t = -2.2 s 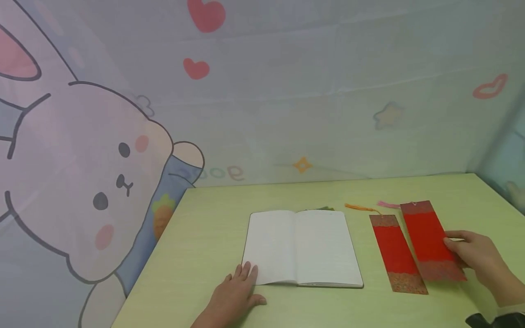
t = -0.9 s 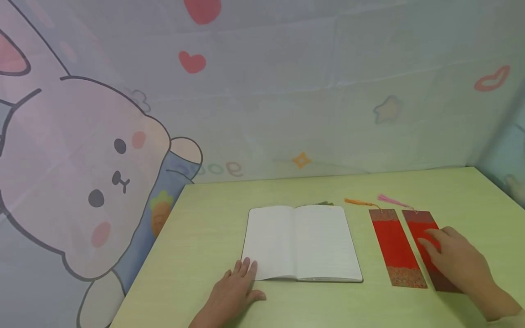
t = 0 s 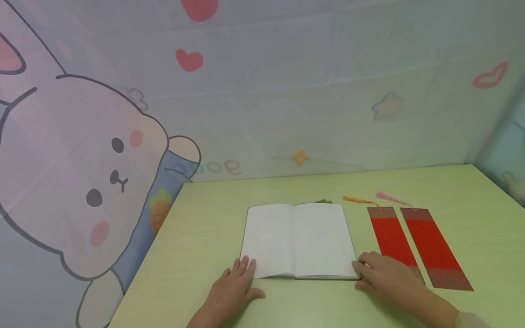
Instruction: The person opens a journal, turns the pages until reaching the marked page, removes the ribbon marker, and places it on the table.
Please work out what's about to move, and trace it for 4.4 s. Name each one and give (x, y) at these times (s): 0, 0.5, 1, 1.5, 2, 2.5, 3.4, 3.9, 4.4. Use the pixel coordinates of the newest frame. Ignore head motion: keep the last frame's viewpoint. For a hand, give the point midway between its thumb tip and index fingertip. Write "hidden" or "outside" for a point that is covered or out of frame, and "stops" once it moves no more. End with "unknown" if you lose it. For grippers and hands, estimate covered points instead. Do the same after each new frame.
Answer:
right hand: (347, 269) (349, 271) (347, 262) (340, 254) (333, 248) (312, 238) (308, 243) (330, 246) (340, 262)

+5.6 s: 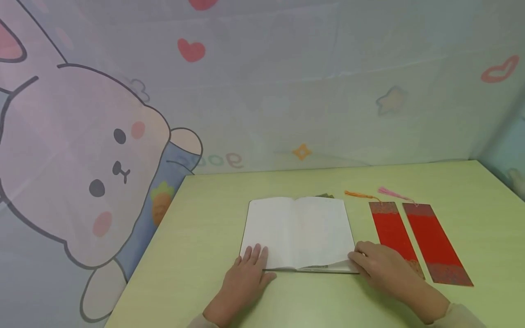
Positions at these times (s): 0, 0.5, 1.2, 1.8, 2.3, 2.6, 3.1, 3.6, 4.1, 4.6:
left hand: (268, 254) (268, 254) (268, 251) (277, 242) (283, 234) (277, 235) (266, 238) (267, 247) (268, 254) (267, 254)
right hand: (344, 256) (338, 247) (326, 238) (309, 239) (306, 240) (304, 242) (308, 242) (311, 240) (312, 239) (312, 234)

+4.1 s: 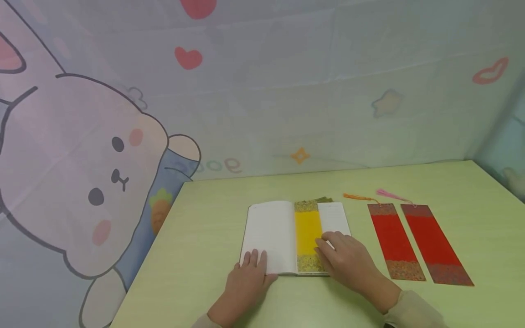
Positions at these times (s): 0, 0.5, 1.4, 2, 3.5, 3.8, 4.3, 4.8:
yellow bookmark with green tassel: (308, 234) (308, 234) (308, 233) (306, 233) (324, 229) (335, 225) (354, 222) (374, 222)
right hand: (312, 242) (311, 237) (309, 235) (311, 228) (328, 219) (338, 216) (356, 213) (377, 213)

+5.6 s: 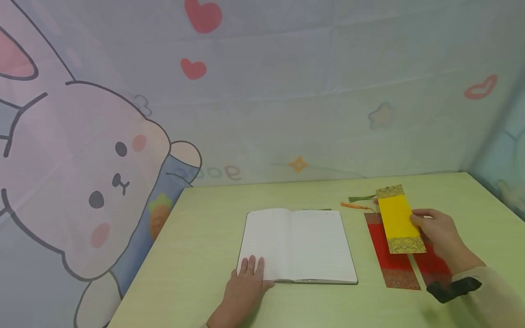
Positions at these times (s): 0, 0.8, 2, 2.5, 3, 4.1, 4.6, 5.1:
yellow bookmark with green tassel: (399, 218) (427, 215) (458, 235) (460, 235) stops
right hand: (402, 211) (430, 209) (464, 226) unknown

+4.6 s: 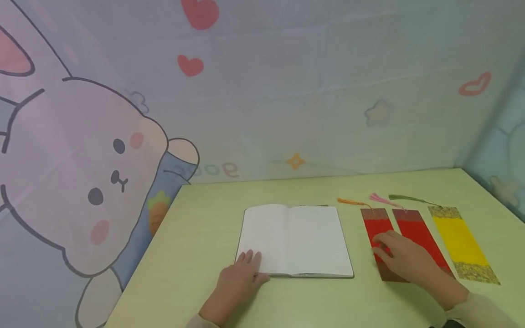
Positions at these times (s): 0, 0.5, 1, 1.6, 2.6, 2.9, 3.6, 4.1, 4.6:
left hand: (262, 259) (261, 259) (260, 259) (260, 258) (268, 247) (290, 246) (290, 239) (271, 240) (264, 246)
right hand: (364, 244) (343, 268) (343, 267) (339, 262) (321, 248) (318, 247) (317, 249) (326, 255) (337, 260)

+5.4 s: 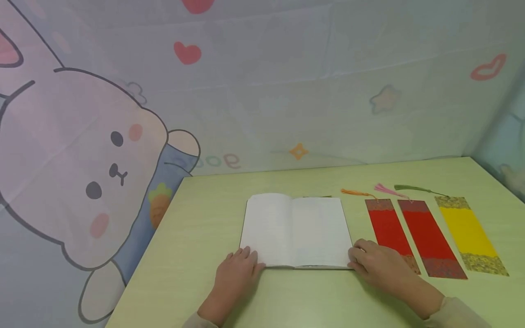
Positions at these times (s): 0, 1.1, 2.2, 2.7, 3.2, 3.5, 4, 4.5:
left hand: (257, 257) (258, 259) (257, 259) (257, 260) (255, 255) (260, 239) (296, 235) (297, 226)
right hand: (344, 258) (344, 259) (343, 245) (331, 242) (323, 238) stops

